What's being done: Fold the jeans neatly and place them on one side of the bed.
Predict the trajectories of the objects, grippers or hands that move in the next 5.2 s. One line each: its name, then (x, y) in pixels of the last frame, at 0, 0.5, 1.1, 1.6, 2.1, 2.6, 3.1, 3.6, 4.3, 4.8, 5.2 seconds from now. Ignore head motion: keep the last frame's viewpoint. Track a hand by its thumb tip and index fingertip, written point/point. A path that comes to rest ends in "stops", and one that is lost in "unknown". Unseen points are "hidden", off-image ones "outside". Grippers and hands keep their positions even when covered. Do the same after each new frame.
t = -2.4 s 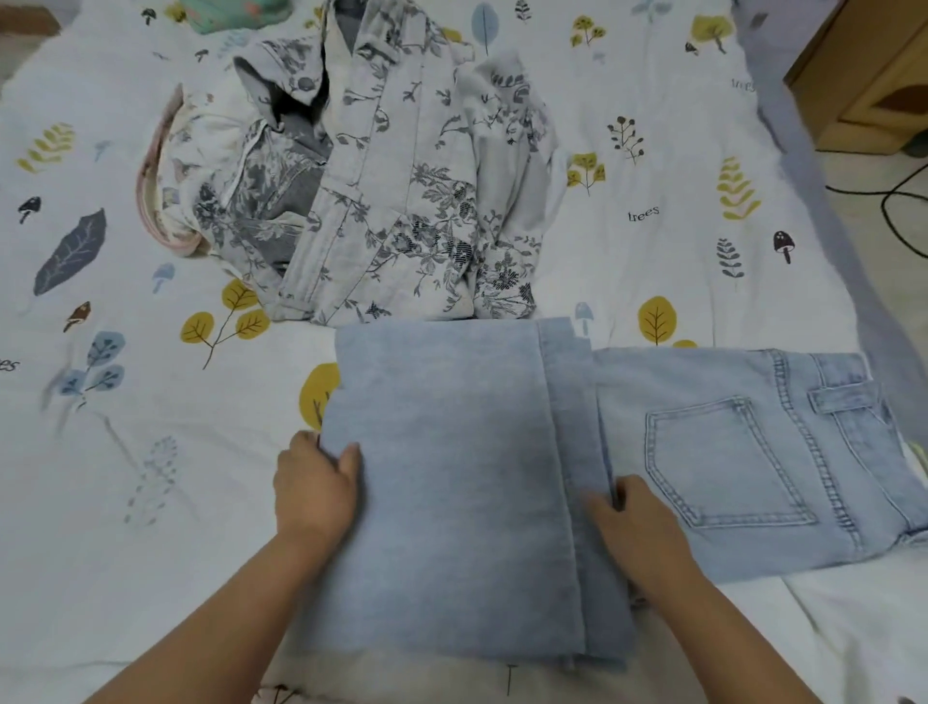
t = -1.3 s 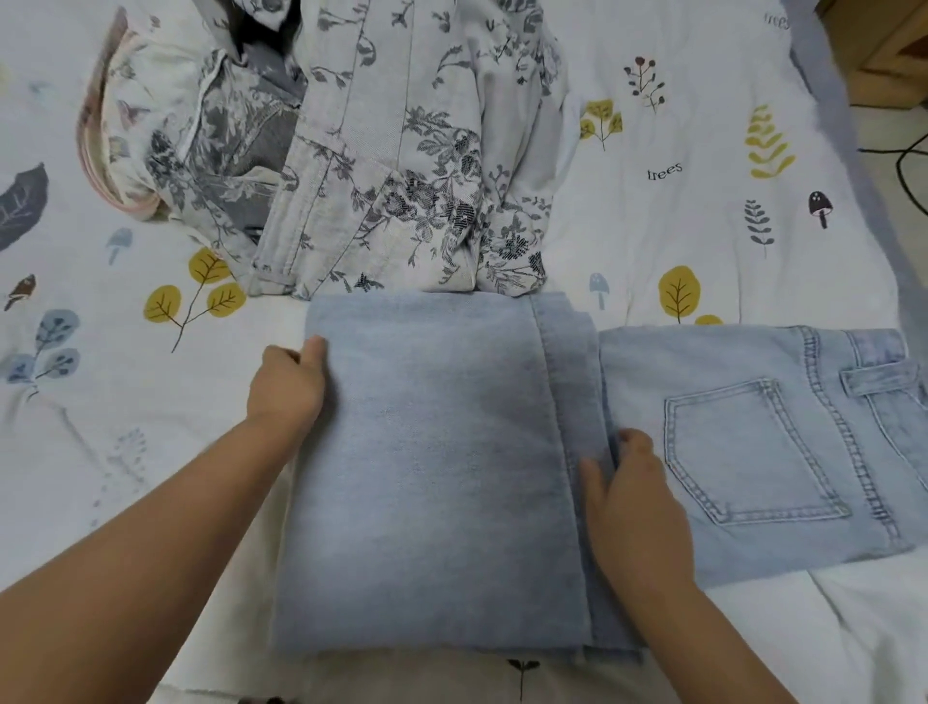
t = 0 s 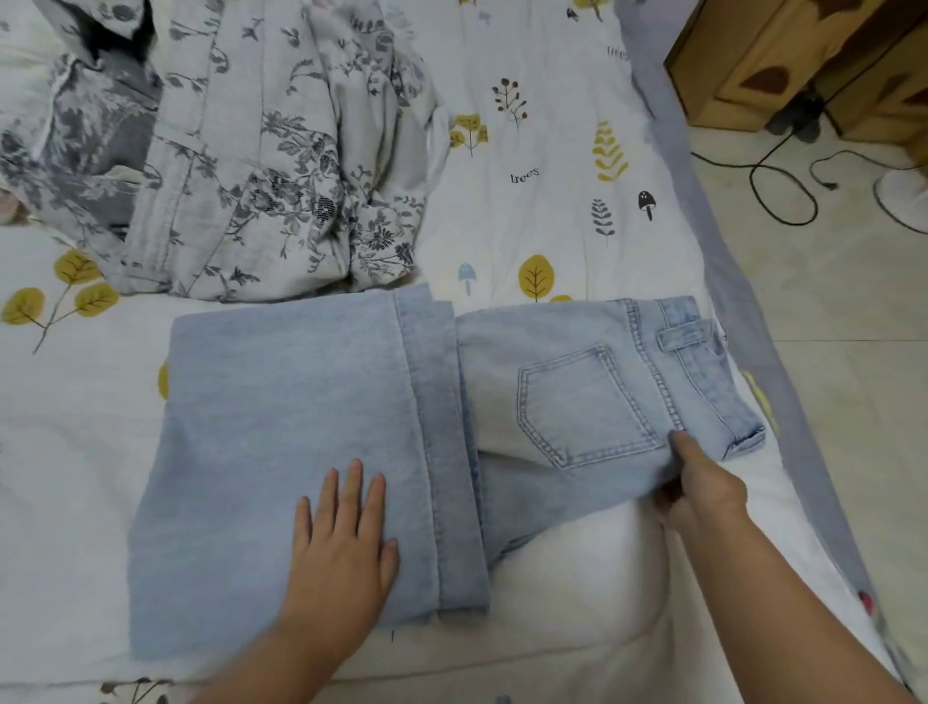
light blue jeans: (399, 457) (411, 435) (364, 466) (343, 469) (346, 475) (339, 478) (357, 463) (300, 459) outside outside outside
left hand: (386, 541)/(372, 489) (363, 452)/(354, 420) (213, 438)/(216, 418) (236, 405)/(222, 351) (356, 309)/(347, 319) (231, 453)/(190, 405) (200, 451)/(193, 460) outside outside outside outside
right hand: (659, 431)/(672, 450) (568, 312)/(604, 310) (218, 577)/(232, 539) (417, 470)/(458, 424) (453, 477)/(478, 464) (409, 511)/(435, 464) (421, 428)/(455, 406) (264, 417)/(290, 407) outside outside outside

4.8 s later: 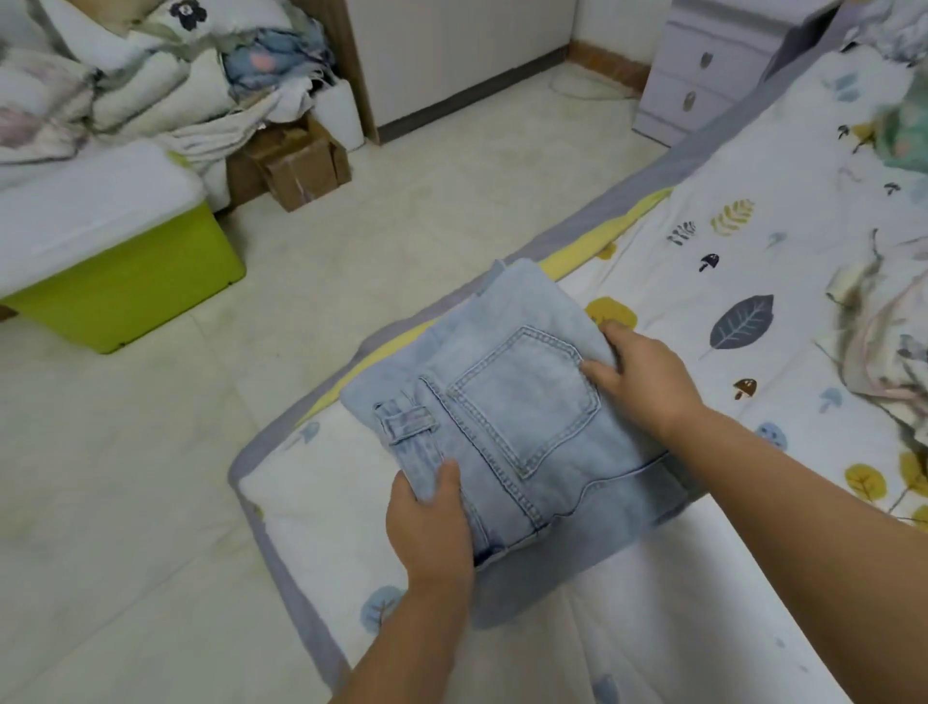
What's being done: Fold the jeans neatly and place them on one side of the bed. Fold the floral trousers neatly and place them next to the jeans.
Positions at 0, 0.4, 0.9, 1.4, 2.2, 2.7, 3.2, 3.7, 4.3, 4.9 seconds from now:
light blue jeans: (515, 428) (505, 432) (494, 408) (494, 408) (494, 408) (494, 408) (494, 408) hidden hidden hidden
left hand: (445, 455)/(443, 462) (437, 473)/(361, 466) (459, 467)/(421, 413) (528, 465)/(524, 460) outside outside outside unknown
right hand: (578, 359)/(590, 341) (562, 373)/(594, 335) (520, 436)/(549, 394) (631, 505)/(623, 521) outside outside outside unknown

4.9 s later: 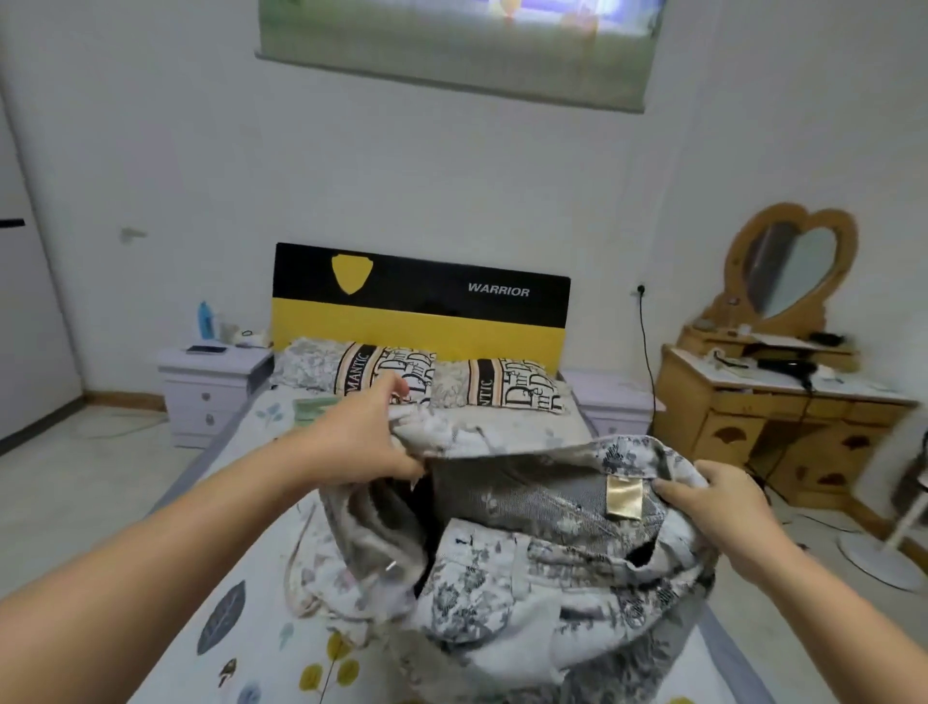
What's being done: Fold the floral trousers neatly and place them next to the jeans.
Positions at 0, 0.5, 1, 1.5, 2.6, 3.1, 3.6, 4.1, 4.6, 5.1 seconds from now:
grey and white floral trousers: (536, 573) (519, 584) (486, 577) (537, 588) (573, 532) (686, 543) outside outside outside outside
left hand: (420, 469)/(413, 398) (428, 449)/(411, 455) (399, 348)/(397, 385) (365, 423)/(360, 447) (492, 350)/(499, 339) (592, 196)/(577, 243) (680, 541)/(660, 552) (688, 655)/(688, 640) outside/(704, 682) outside
right hand: (651, 479)/(687, 498) (684, 513)/(704, 523) (718, 660)/(707, 657) (793, 505)/(788, 532) outside/(923, 458) outside outside outside outside outside

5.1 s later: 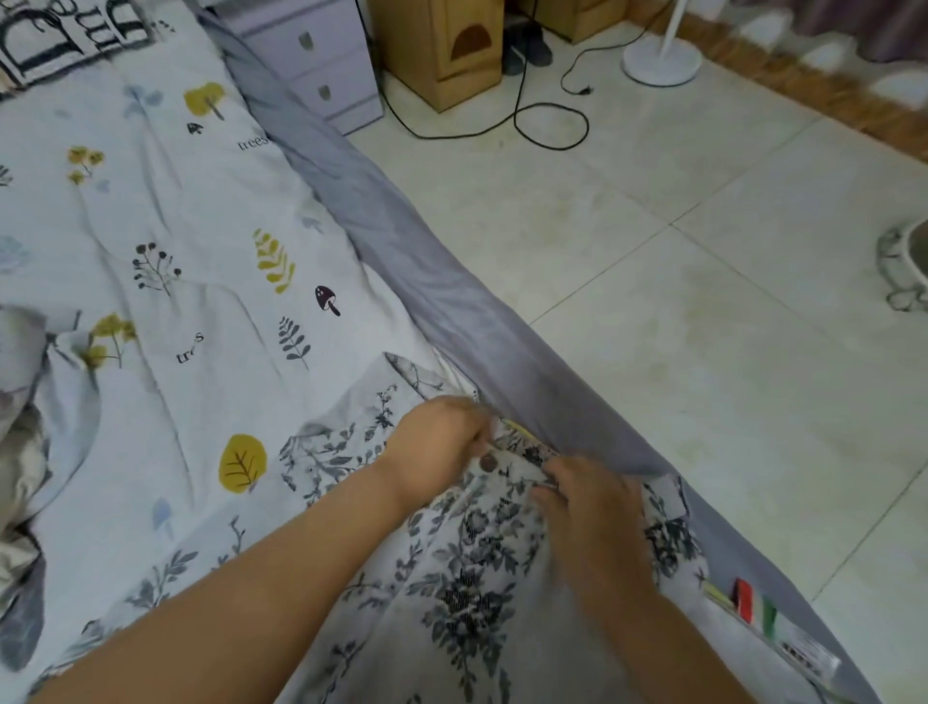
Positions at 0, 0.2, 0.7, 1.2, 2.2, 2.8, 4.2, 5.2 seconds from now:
grey and white floral trousers: (457, 602) (463, 602) (438, 597) (416, 632) (354, 674) outside outside outside
left hand: (469, 440)/(474, 447) (471, 431)/(482, 427) (313, 432)/(299, 464) (364, 535)/(335, 476) outside outside outside outside
right hand: (525, 484)/(534, 487) (518, 463)/(528, 458) (487, 428)/(501, 426) (426, 542)/(444, 491) outside outside outside outside

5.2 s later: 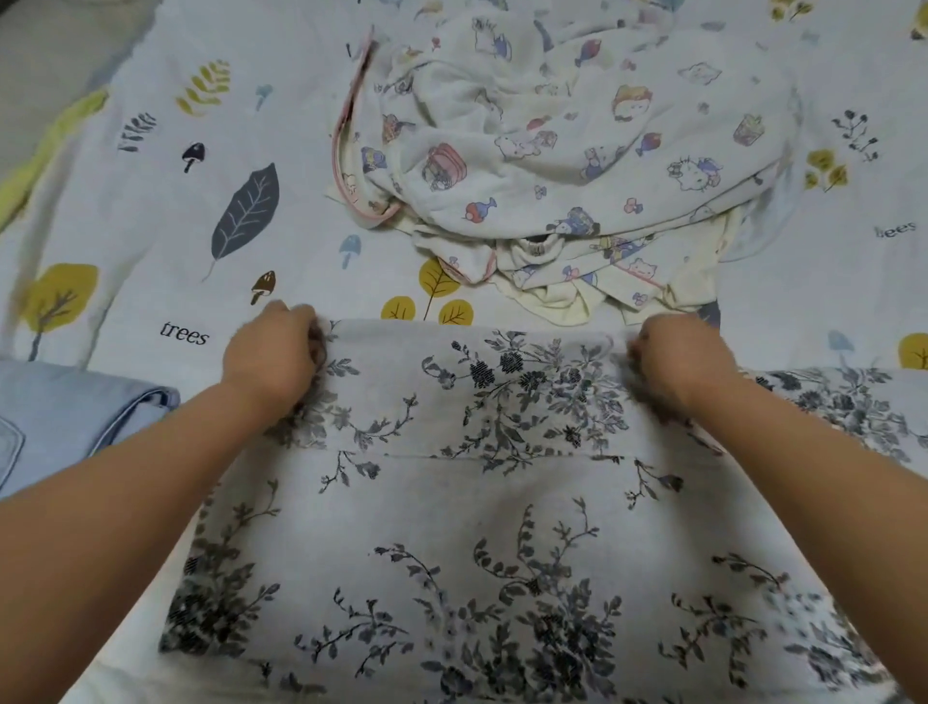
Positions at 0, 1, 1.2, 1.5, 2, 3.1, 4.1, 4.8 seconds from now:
grey and white floral trousers: (580, 515) (745, 483) (745, 483) (782, 534) (820, 643) (704, 538) (674, 563) (623, 532)
left hand: (299, 335)/(301, 328) (528, 512)/(520, 499) (623, 662)/(624, 631) outside outside (292, 686)/(286, 625) (154, 612)/(121, 594) outside/(539, 686)
right hand: (648, 347)/(653, 362) (613, 550)/(591, 519) outside/(642, 673) outside outside outside (628, 583)/(623, 533) outside

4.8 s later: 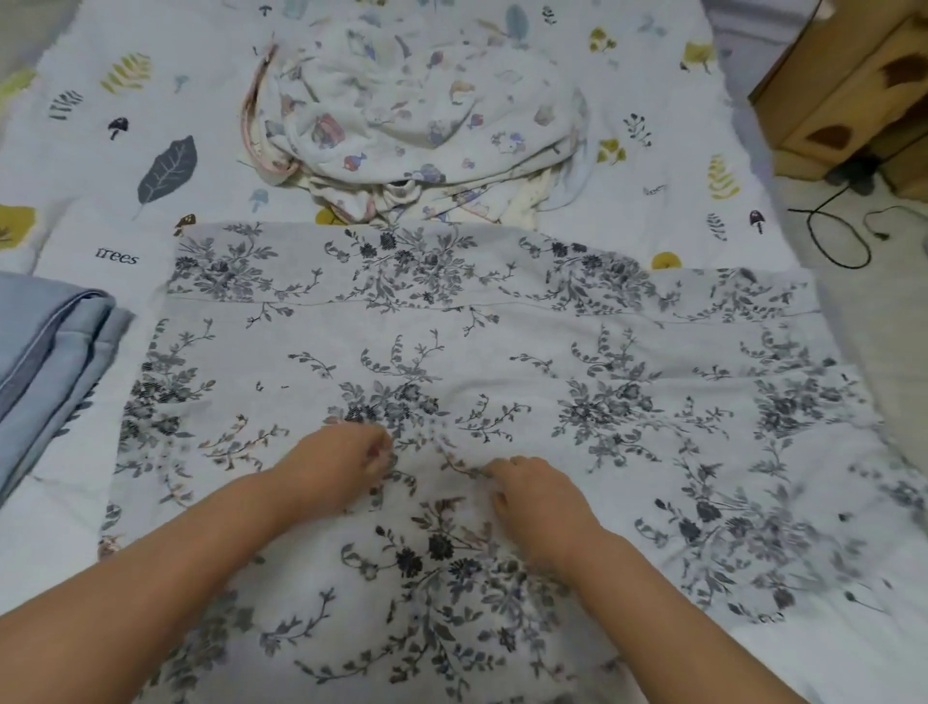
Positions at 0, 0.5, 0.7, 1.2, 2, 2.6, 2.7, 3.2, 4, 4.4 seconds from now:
grey and white floral trousers: (493, 421) (493, 421) (508, 422) (531, 403) (552, 369) (565, 373) (570, 361) (595, 359) (608, 352) (593, 338)
left hand: (388, 449)/(391, 447) (678, 533)/(673, 524) (747, 561)/(735, 539) (759, 536)/(760, 526) (649, 322)/(634, 333) (588, 257)/(577, 263) (584, 237)/(570, 239) (593, 253)/(571, 264) (643, 327)/(624, 318) (578, 329)/(570, 314)
right hand: (497, 480)/(488, 471) (763, 579)/(750, 520) (840, 610)/(812, 547) (875, 569)/(874, 535) (856, 328)/(894, 334) (802, 299)/(827, 312) (813, 279)/(832, 293) (838, 289)/(868, 313) (765, 345)/(758, 329) (729, 337)/(714, 342)

